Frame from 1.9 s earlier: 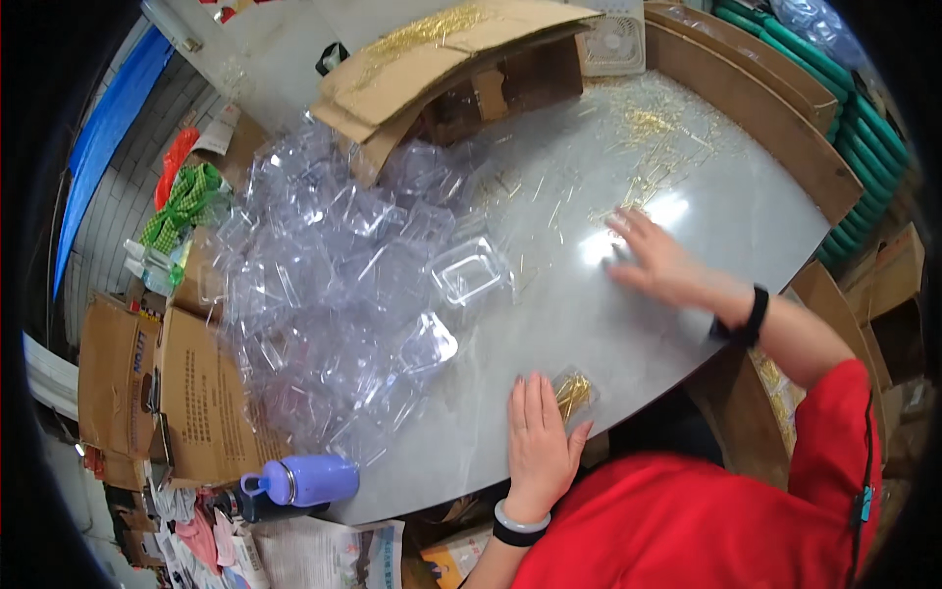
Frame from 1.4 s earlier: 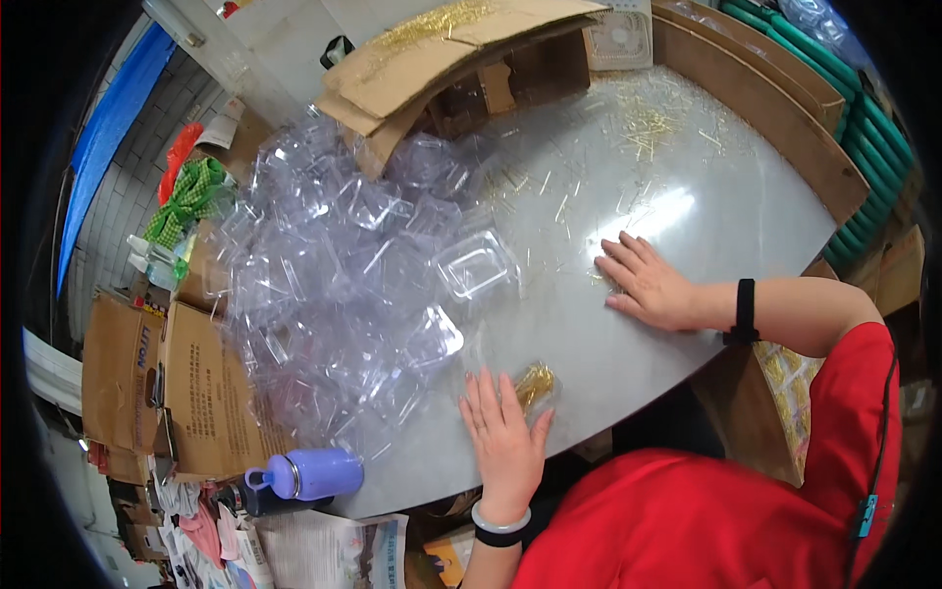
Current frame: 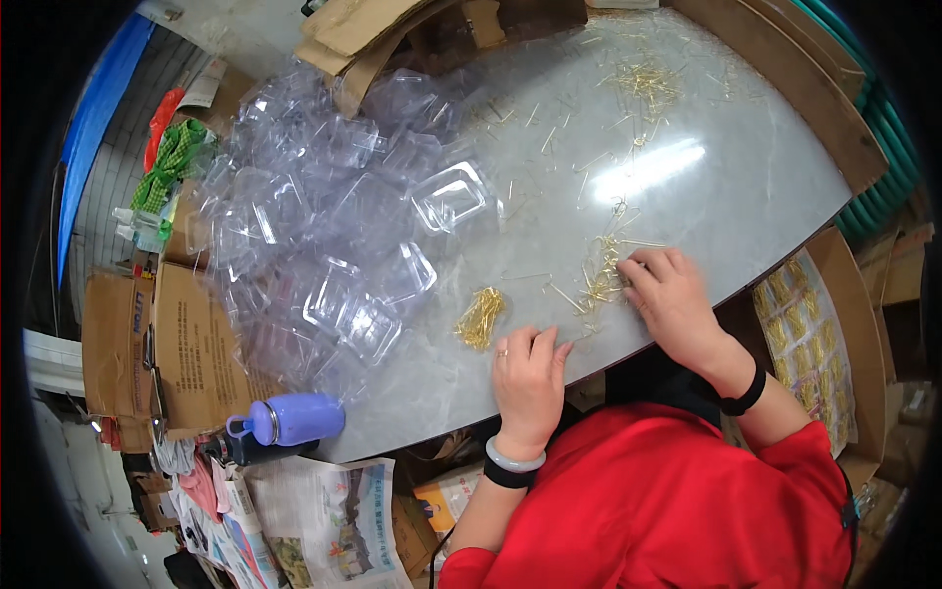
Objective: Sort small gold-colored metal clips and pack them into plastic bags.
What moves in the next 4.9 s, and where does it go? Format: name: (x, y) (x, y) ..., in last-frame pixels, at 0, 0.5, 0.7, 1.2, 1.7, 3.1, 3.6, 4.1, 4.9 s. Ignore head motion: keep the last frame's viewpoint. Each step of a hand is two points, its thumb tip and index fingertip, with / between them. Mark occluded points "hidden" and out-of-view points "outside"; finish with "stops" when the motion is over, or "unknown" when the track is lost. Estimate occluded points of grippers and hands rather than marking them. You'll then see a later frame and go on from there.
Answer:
small bunch of gold clips: (602, 275) (571, 313) (583, 322) stops
left hand: (568, 349)/(553, 331) (593, 345)/(547, 293) (596, 342)/(561, 290) (596, 342)/(571, 295) (597, 341)/(575, 297) (598, 341)/(576, 303) (596, 343)/(574, 306) (595, 339)/(568, 294) (599, 350)/(586, 305)
right hand: (626, 300)/(621, 263) (618, 319)/(592, 301) (631, 268)/(607, 247) (619, 263)/(628, 252) (609, 253)/(619, 241) (565, 251)/(567, 236) (579, 247)/(575, 231) (609, 226)/(599, 210) (647, 273)/(631, 252)

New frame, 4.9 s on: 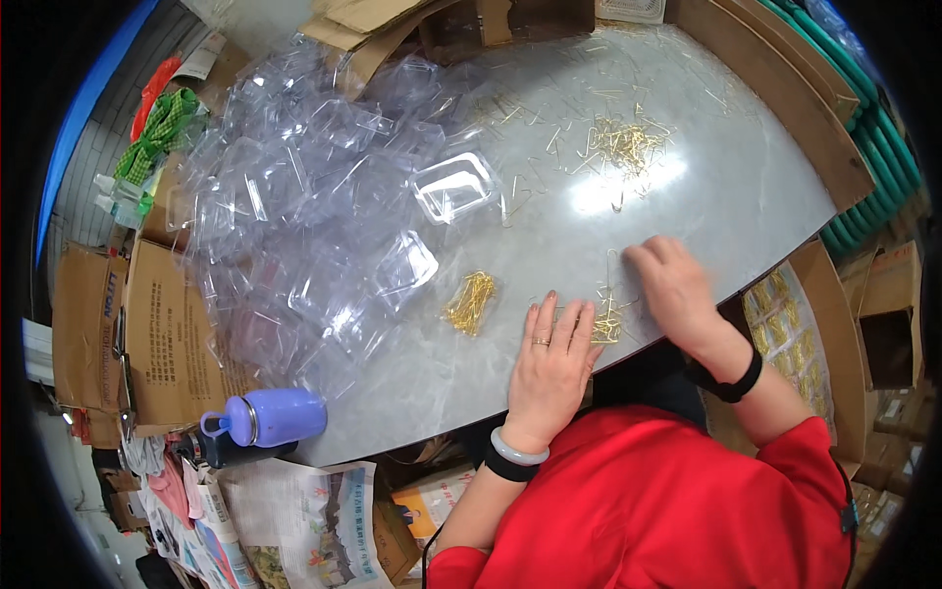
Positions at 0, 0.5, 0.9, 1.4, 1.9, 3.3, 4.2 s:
small bunch of gold clips: (606, 322) (592, 330) (600, 317) (585, 324) (610, 317) (600, 319) (567, 337)
left hand: (598, 350)/(588, 304) (591, 344)/(565, 294) (595, 341)/(581, 295) (572, 354)/(544, 297) (589, 347)/(581, 292) (572, 343)/(568, 287) (543, 364)/(537, 334)
right hand: (647, 275)/(633, 254) (618, 350)/(589, 310) (617, 344)/(600, 286) (623, 329)/(594, 300) (613, 333)/(614, 267) (596, 350)/(589, 293) (595, 346)/(569, 323)

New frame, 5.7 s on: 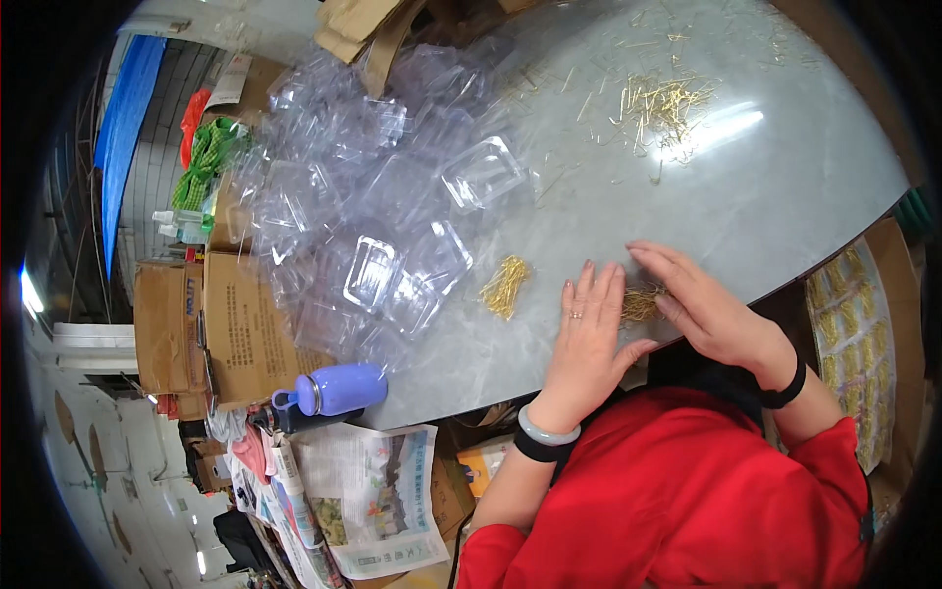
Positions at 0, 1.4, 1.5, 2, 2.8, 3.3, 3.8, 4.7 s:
clear plastic blister tray of gold clips: (505, 286) (505, 286) (505, 286) (505, 286) (507, 284) (578, 407) (597, 399) (584, 323)
small bunch of gold clips: (637, 303) (607, 316) (604, 319) (610, 309) (621, 304) (621, 308) (601, 392) hidden
left hand: (639, 333)/(619, 268) (600, 335)/(582, 288) (589, 351)/(566, 315) (593, 342)/(575, 323) (497, 310)/(508, 319) (557, 432)/(564, 436) (592, 416)/(599, 418) (595, 338)/(564, 297)
right hand: (665, 311)/(636, 257) (642, 323)/(620, 292) (643, 325)/(618, 291) (641, 318)/(625, 287) (650, 305)/(631, 282) (652, 310)/(630, 281) (633, 395)/(602, 373) (622, 313)/(594, 287)

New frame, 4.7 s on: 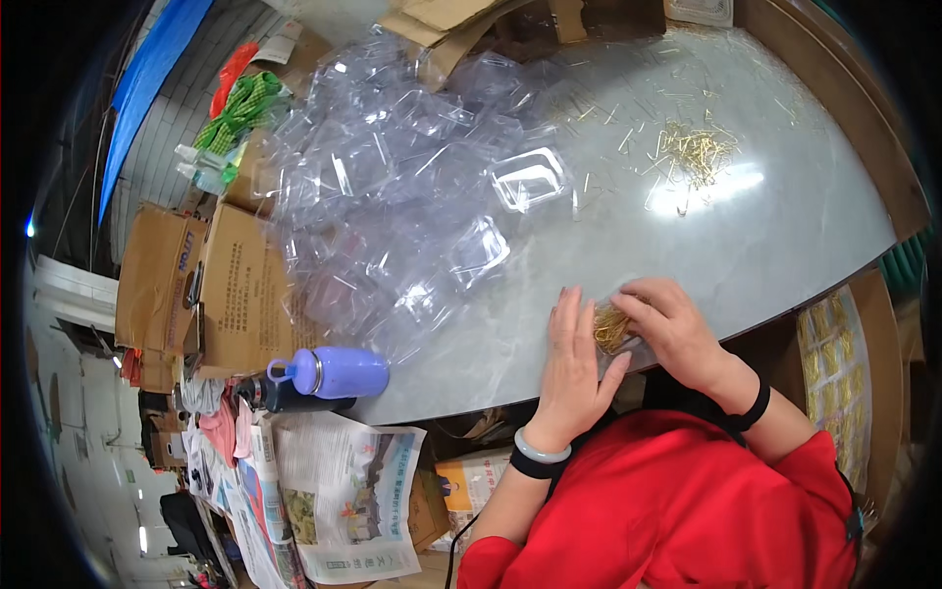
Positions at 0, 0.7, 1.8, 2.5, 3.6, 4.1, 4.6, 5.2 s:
clear plastic blister tray of gold clips: (611, 327) (632, 307) (636, 310) (633, 310) (607, 319) (618, 320) (633, 305) (646, 299)
left hand: (613, 347)/(591, 303) (618, 340)/(600, 294) (623, 343)/(610, 300) (618, 342)/(604, 304) (619, 365)/(571, 287) (577, 346)/(545, 282) (626, 341)/(598, 283) (633, 330)/(623, 283)
right hand: (639, 326)/(620, 297) (661, 307)/(654, 286) (660, 302)/(654, 277) (642, 310)/(642, 298) (600, 341)/(605, 304) (611, 354)/(611, 302) (633, 345)/(635, 279) (659, 302)/(652, 253)

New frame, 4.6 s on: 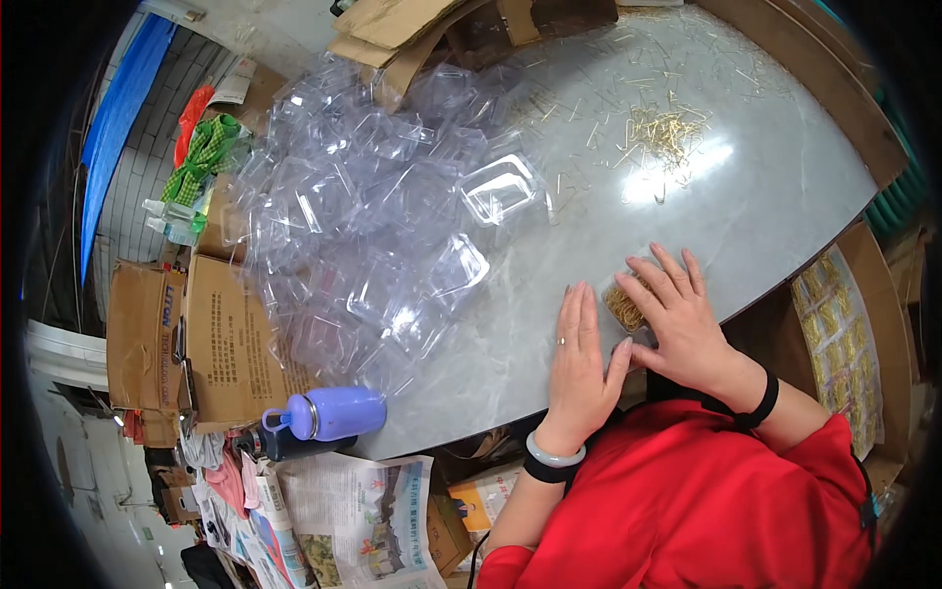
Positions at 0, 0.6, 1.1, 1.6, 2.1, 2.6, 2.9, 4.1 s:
clear plastic blister tray of gold clips: (626, 305) (639, 297) (648, 293) (640, 298) (635, 305) (653, 287) (651, 287) (806, 158)
left hand: (623, 341)/(586, 287) (628, 328)/(612, 282) (637, 330)/(624, 282) (625, 333)/(614, 277) (614, 354)/(568, 278) (607, 349)/(562, 283) (613, 346)/(577, 282) (615, 346)/(600, 291)
right hand: (630, 343)/(623, 276) (651, 296)/(637, 248) (660, 284)/(649, 249) (635, 323)/(630, 268) (628, 351)/(624, 287) (648, 318)/(645, 266) (643, 320)/(646, 260) (660, 216)/(658, 166)

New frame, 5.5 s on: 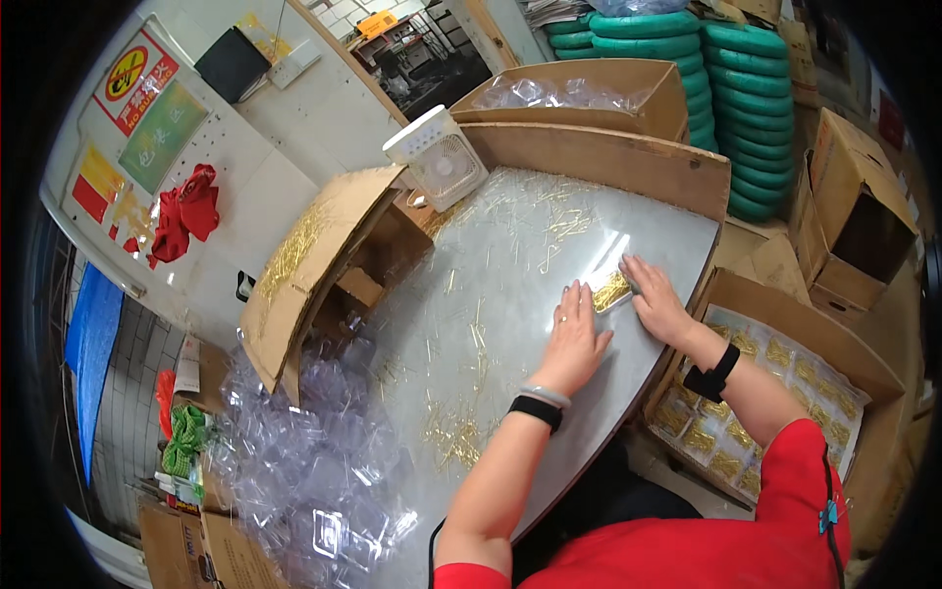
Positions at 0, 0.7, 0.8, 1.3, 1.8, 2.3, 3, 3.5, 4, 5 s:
loose pile of gold clips: (456, 436) (456, 436) (456, 436) (456, 436) (456, 436) (456, 436) (489, 432) (467, 451) (467, 475) (462, 501)
left hand: (606, 333)/(582, 286) (617, 322)/(598, 282) (617, 321)/(598, 282) (612, 315)/(590, 272) (555, 416)/(531, 371) (472, 555)/(462, 543) (508, 541)/(484, 519) (511, 538)/(488, 516) (510, 538)/(472, 513) (491, 527)/(453, 505)
right hand: (638, 296)/(627, 255) (623, 313)/(628, 266) (628, 307)/(635, 262) (616, 309)/(620, 266) (621, 291)/(633, 250) (529, 479)/(499, 440) (506, 495)/(491, 456) (503, 504)/(484, 471) (512, 499)/(488, 480) (511, 512)/(486, 496)

